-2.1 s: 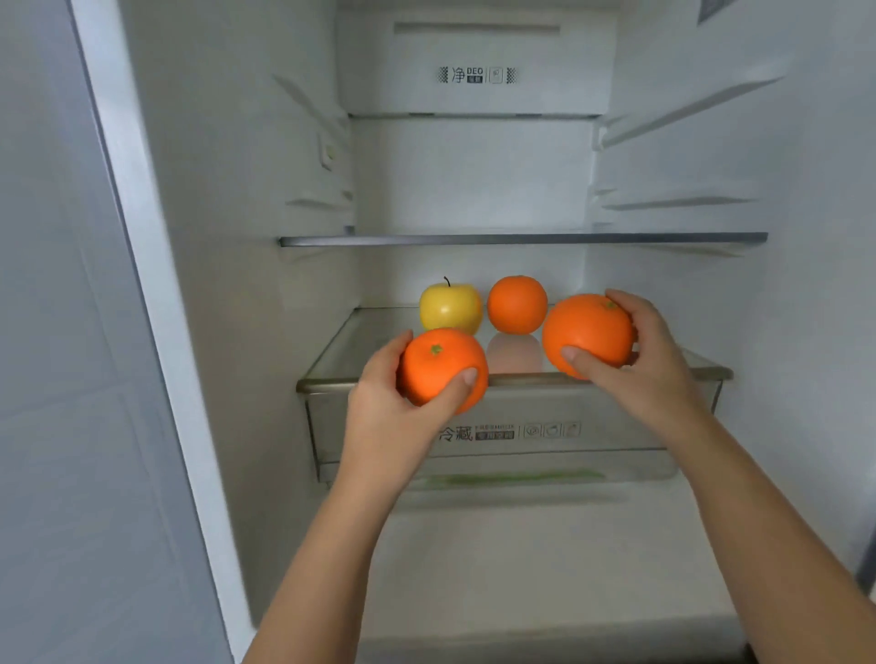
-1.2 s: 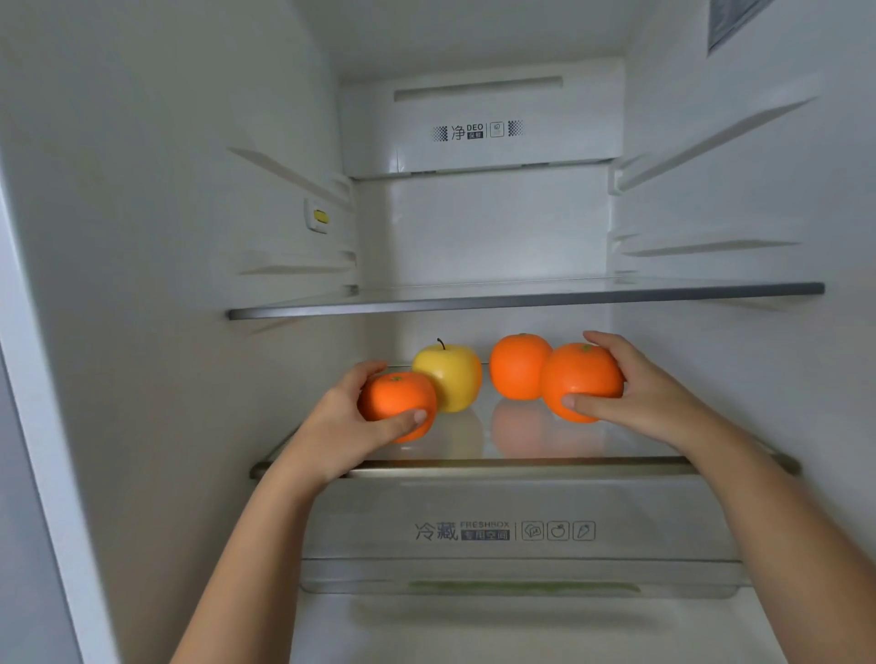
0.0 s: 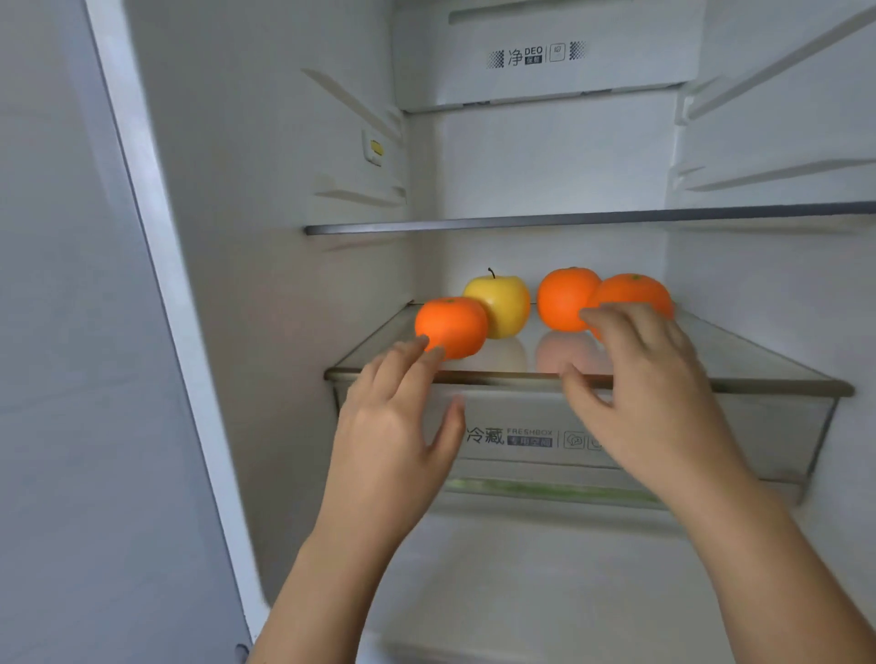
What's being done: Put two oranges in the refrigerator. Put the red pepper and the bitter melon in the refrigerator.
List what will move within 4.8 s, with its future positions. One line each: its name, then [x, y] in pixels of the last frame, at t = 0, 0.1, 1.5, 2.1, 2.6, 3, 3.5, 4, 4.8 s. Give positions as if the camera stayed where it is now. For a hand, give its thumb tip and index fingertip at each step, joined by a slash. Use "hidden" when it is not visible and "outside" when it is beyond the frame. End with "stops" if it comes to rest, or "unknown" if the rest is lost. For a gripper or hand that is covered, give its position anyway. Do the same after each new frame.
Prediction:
left hand: [455, 395]/[439, 351] [436, 432]/[424, 382] unknown
right hand: [568, 359]/[586, 322] [520, 396]/[532, 358] unknown

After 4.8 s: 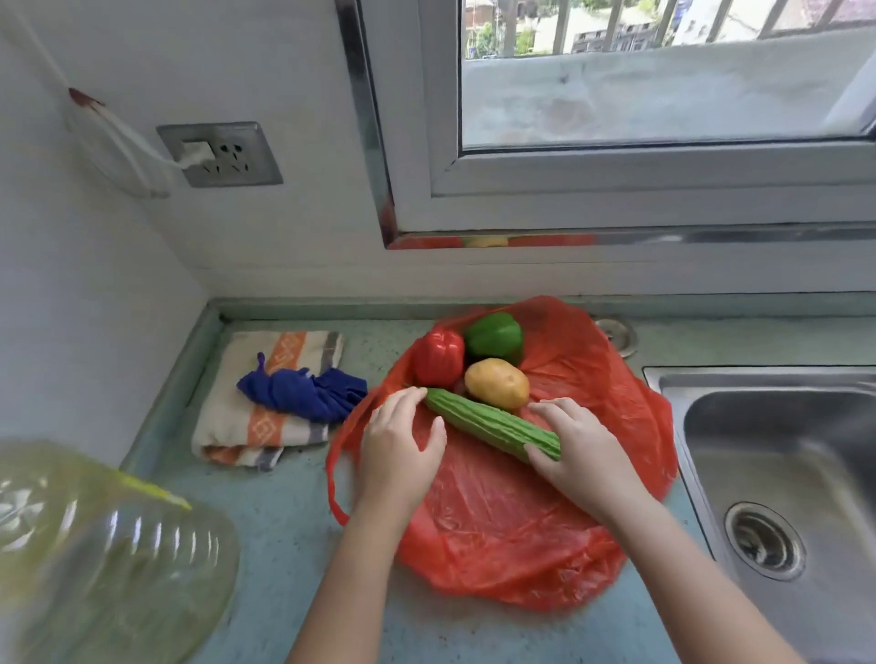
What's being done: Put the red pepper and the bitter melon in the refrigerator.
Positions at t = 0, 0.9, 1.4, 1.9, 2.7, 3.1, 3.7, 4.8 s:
red bell pepper: [438, 357] [444, 352] [441, 352] [455, 364] outside hidden hidden hidden
green bitter melon: [504, 429] [530, 443] [531, 444] [551, 431] outside hidden hidden hidden
left hand: [436, 417]/[425, 389] [458, 365]/[422, 335] [458, 363]/[418, 332] [477, 386]/[424, 337] outside/[865, 648] unknown
right hand: [524, 442]/[525, 400] [502, 438]/[508, 405] [504, 442]/[507, 402] [540, 449]/[544, 403] outside unknown

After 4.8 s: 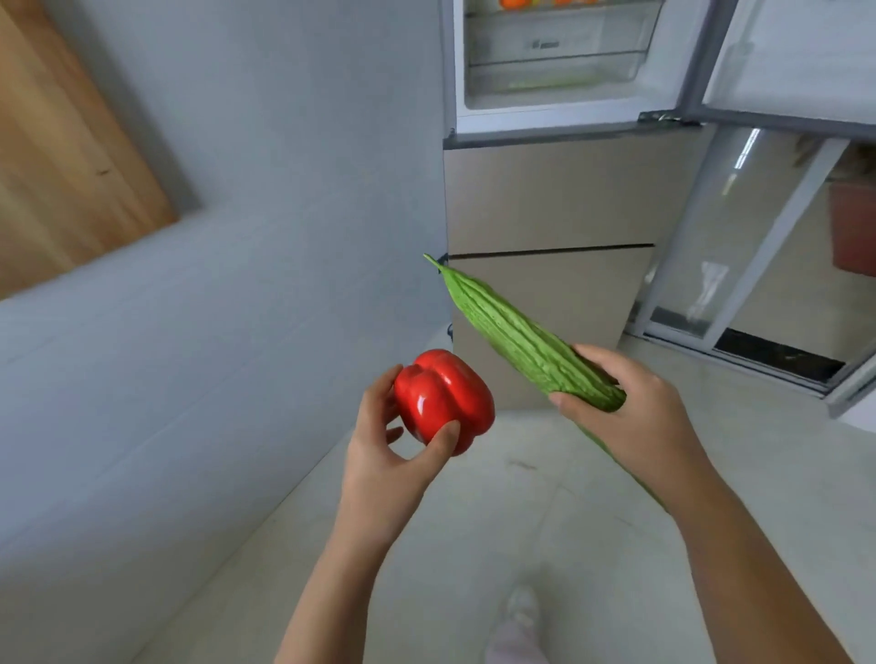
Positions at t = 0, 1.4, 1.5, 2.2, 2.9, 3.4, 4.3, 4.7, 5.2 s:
red bell pepper: [443, 401] [535, 4] outside outside outside outside stops
green bitter melon: [541, 356] outside outside outside outside outside outside stops
left hand: [460, 432]/[415, 365] [542, 12]/outside outside outside outside outside outside outside [494, 20]/[488, 15]
right hand: [552, 395]/[564, 343] [586, 12]/outside outside outside outside outside outside outside [505, 18]/[505, 14]

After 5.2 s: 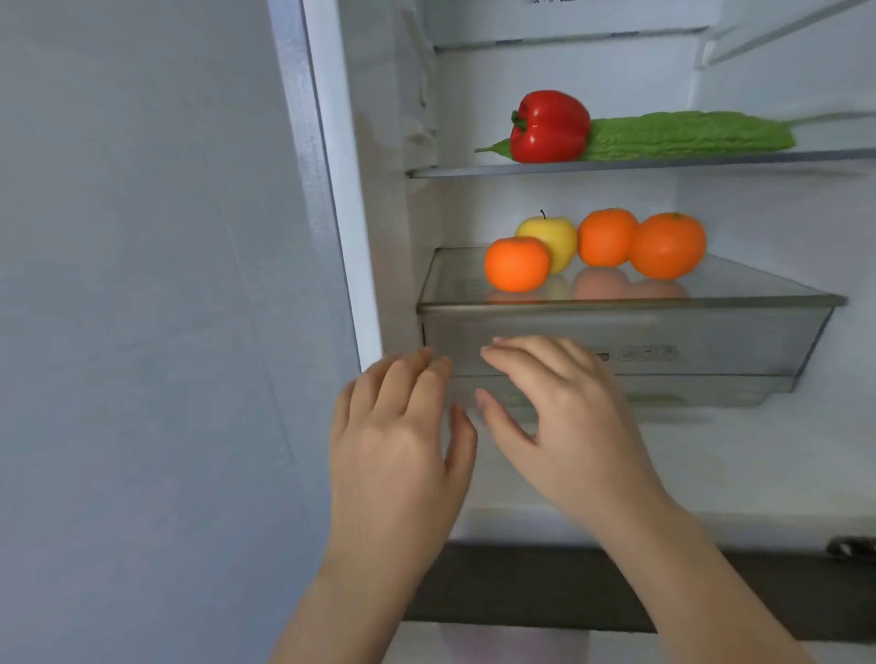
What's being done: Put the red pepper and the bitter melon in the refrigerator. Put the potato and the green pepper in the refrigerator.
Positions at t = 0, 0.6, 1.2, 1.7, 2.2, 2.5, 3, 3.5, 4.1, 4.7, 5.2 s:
left hand: [450, 398]/[439, 365] outside unknown
right hand: [483, 386]/[484, 357] outside unknown

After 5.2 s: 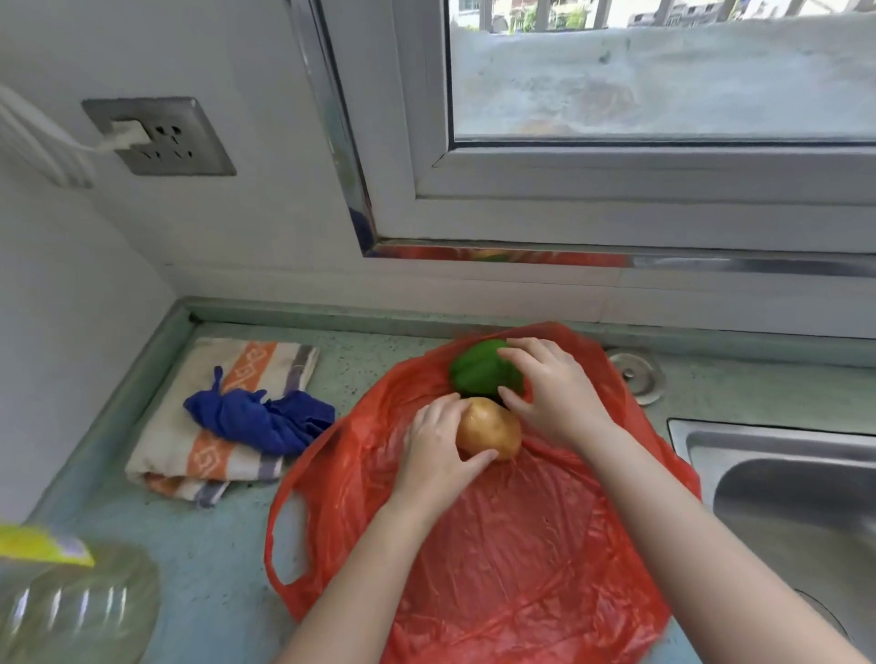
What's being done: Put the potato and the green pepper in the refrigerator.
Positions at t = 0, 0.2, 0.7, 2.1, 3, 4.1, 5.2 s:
potato: [487, 429] [489, 429] [489, 428] [481, 573] hidden hidden hidden
green bell pepper: [487, 370] [488, 366] [485, 367] [668, 512] hidden hidden hidden
left hand: [495, 445]/[470, 394] [502, 446]/[479, 388] [496, 454]/[474, 395] [525, 654]/[459, 569] unknown
right hand: [503, 396]/[502, 357] [494, 384]/[492, 344] [481, 387]/[481, 335] [647, 570]/[705, 483] unknown

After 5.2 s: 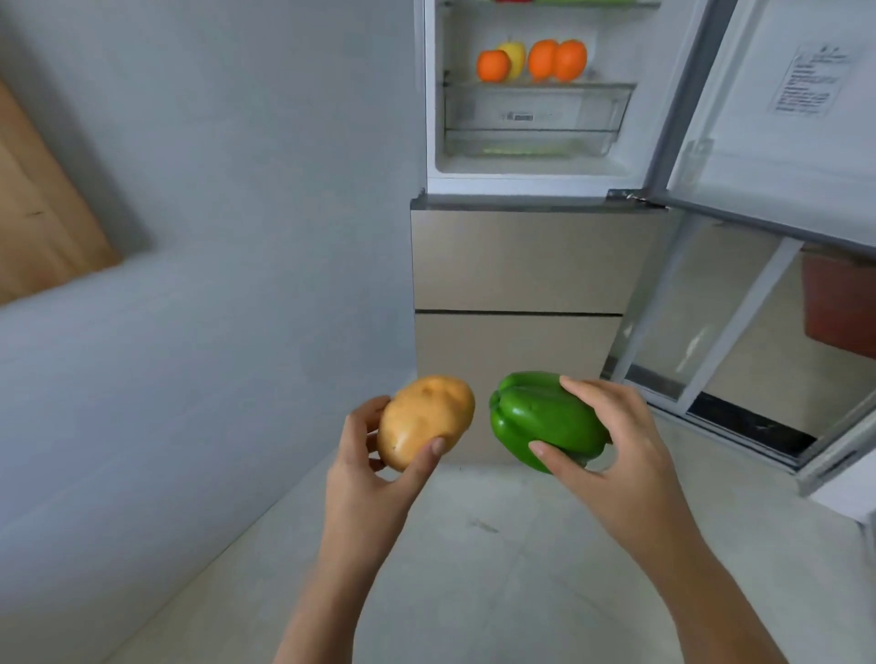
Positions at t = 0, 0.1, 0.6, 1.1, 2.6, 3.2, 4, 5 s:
potato: [426, 422] [439, 392] [518, 257] [548, 179] outside outside stops
green bell pepper: [550, 419] [556, 387] [607, 254] [610, 170] outside outside outside outside
left hand: [449, 443]/[402, 405] [453, 418]/[416, 378] [534, 271]/[497, 250] [556, 195]/[529, 176] outside outside outside [510, 75]/[510, 64]
right hand: [528, 449]/[553, 380] [542, 419]/[563, 354] [592, 284]/[612, 245] [594, 200]/[615, 167] outside outside outside [539, 82]/[543, 77]

